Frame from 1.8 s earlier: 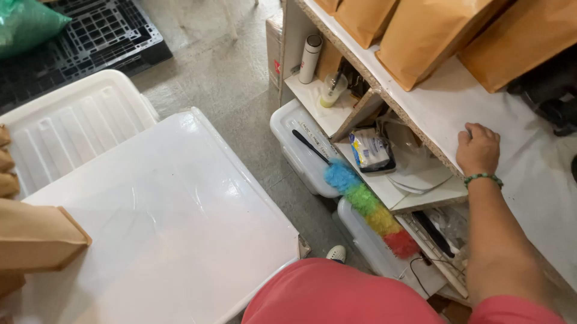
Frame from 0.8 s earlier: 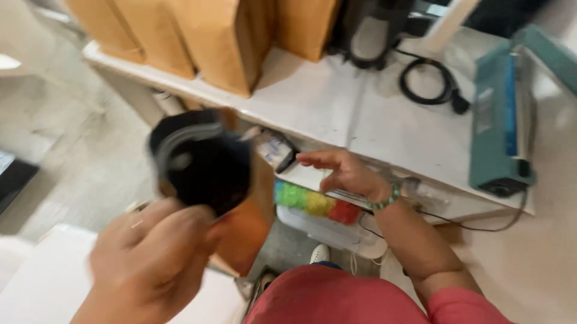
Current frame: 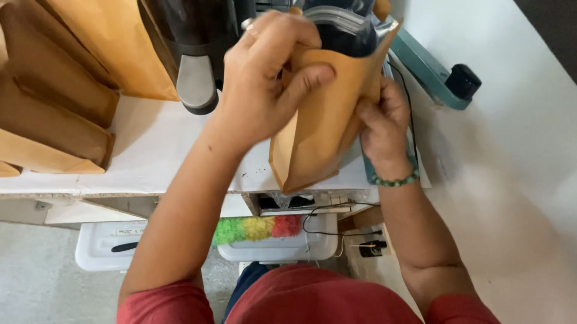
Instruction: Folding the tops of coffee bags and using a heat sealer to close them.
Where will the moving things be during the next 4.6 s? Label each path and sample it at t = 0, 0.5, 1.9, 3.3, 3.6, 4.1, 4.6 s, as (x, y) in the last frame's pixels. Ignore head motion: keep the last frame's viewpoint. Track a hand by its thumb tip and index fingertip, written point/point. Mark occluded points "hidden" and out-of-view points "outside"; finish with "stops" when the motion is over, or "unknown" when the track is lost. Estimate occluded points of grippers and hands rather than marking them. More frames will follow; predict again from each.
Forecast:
brown kraft coffee bag: (329, 108) (326, 106) (337, 99) (328, 97) (328, 93) (324, 94) (323, 103)
left hand: (329, 69)/(306, 42) (302, 98)/(298, 77) (299, 57)/(290, 19) (307, 84)/(294, 73) (303, 79)/(292, 85) (301, 73)/(283, 85) (313, 66)/(306, 54)
right hand: (360, 101)/(364, 91) (360, 84)/(364, 87) (385, 83)/(373, 76) (367, 78)/(371, 101) (370, 66)/(375, 98) (343, 79)/(368, 49) (350, 73)/(355, 66)

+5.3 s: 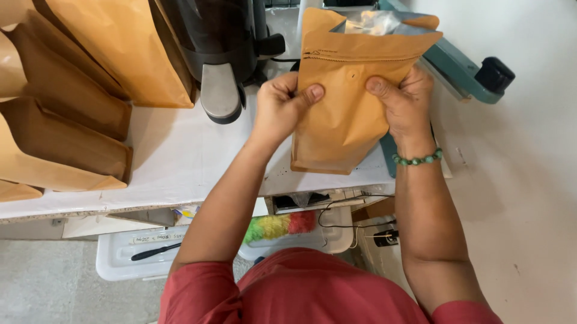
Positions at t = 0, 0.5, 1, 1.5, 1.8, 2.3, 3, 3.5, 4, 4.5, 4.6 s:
brown kraft coffee bag: (352, 95) (351, 100) (334, 97) (308, 117) (324, 89) (327, 76) (336, 101) (338, 103) (351, 119) (347, 127) (349, 126)
left hand: (321, 90)/(317, 94) (341, 59)/(340, 45) (333, 49)/(336, 70) (318, 91)/(321, 48) (319, 95)/(317, 57) (334, 128)/(332, 62) (323, 69)/(330, 59) (304, 62)/(308, 51) (371, 65)/(374, 64) (373, 90)/(372, 97) (372, 91)/(371, 96)
right hand: (373, 79)/(374, 63) (377, 61)/(382, 53) (378, 33)/(397, 21) (315, 110)/(331, 54) (332, 99)/(345, 64) (345, 133)/(340, 42) (356, 65)/(372, 36) (353, 78)/(358, 75) (380, 130)/(388, 157) (382, 134)/(375, 132) (380, 133)/(376, 131)

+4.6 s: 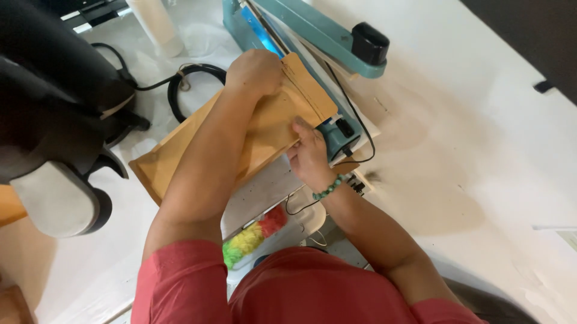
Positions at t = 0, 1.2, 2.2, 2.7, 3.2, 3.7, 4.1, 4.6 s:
teal heat sealer: (312, 67) (304, 60) (298, 67) (294, 66) (292, 67) (291, 66) (289, 65) (286, 64)
left hand: (265, 79)/(267, 84) (266, 74)/(271, 76) (265, 69)/(273, 74) (267, 70)/(273, 76) stops
right hand: (293, 123)/(289, 122) (359, 19)/(371, 27) (326, 65)/(358, 86) (325, 71)/(355, 91) (323, 77)/(350, 99) (324, 84)/(349, 102) stops

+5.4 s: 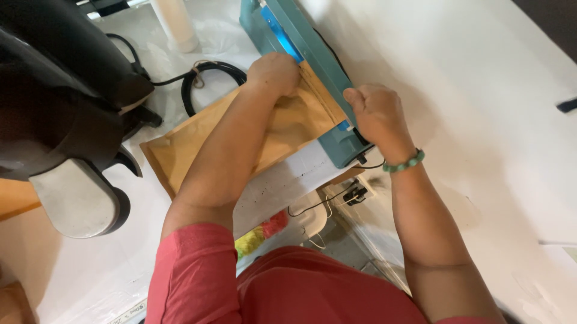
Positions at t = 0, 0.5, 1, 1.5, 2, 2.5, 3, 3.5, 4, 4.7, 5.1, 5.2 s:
brown kraft coffee bag: (269, 126) (270, 126) (269, 127) (267, 142) (197, 199) (165, 243) (250, 166) (256, 153) (268, 144) (267, 143) (280, 148) (276, 145)
teal heat sealer: (316, 74) (319, 73) (338, 87) stops
left hand: (284, 83)/(286, 85) (282, 79)/(285, 85) (280, 68)/(286, 78) (268, 43)/(256, 61) (113, 120)/(116, 122) outside/(148, 229) (191, 119)/(206, 111) (215, 83)/(193, 115) (283, 83)/(274, 94) (276, 86)/(275, 95) (293, 97)/(291, 102) (297, 90)/(291, 100)
right hand: (347, 89)/(366, 114) (350, 86)/(372, 108) (395, 130)/(402, 110) (359, 105)/(352, 99) (175, 67)/(178, 48) (171, 274)/(181, 168) (292, 156)/(286, 169) (302, 164)/(308, 193) (318, 149)/(313, 144) (318, 142)/(315, 150) (333, 150)/(331, 155) (330, 148)/(333, 158)

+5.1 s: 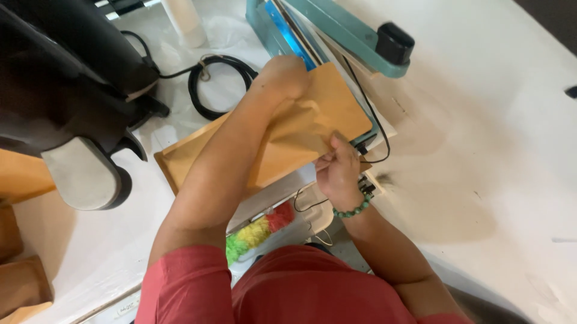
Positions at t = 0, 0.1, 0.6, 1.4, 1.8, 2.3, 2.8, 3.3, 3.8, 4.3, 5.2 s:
brown kraft coffee bag: (279, 135) (276, 131) (272, 125) (272, 124) (274, 126) (272, 126) (272, 126) (272, 126) (272, 127) (273, 127) (275, 131)
left hand: (293, 84)/(291, 89) (297, 78)/(291, 88) (278, 76)/(280, 82) (287, 74)/(282, 82) (284, 79)/(281, 84) (281, 78)/(279, 84) (291, 72)/(283, 86) (284, 79)/(282, 89) (282, 81)/(282, 89) (286, 80)/(285, 89) (295, 72)/(281, 83)
right hand: (332, 138)/(330, 142) (328, 134)/(331, 144) (318, 122)/(318, 128) (356, 34)/(382, 67) (344, 73)/(373, 94) (340, 87)/(367, 103) (340, 89)/(365, 105) (343, 87)/(368, 104) (345, 84)/(371, 102) (346, 82)/(374, 99) (365, 131)/(363, 145)

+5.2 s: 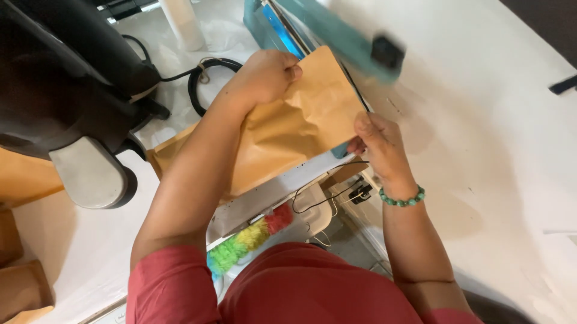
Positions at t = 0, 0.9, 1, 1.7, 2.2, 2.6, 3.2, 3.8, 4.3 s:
brown kraft coffee bag: (275, 126) (187, 281) (170, 290) outside outside outside (9, 237) (6, 206) (24, 187)
left hand: (292, 70)/(279, 80) (170, 280)/(225, 188) outside/(160, 206) outside outside outside (129, 261)/(26, 317) (127, 235)/(10, 288) (120, 227)/(4, 257)
right hand: (361, 122)/(358, 137) (235, 322)/(261, 306) outside/(235, 306) outside outside/(45, 321) (109, 307)/(98, 253) (127, 265)/(104, 225) (146, 223)/(123, 200) (142, 213)/(150, 209)

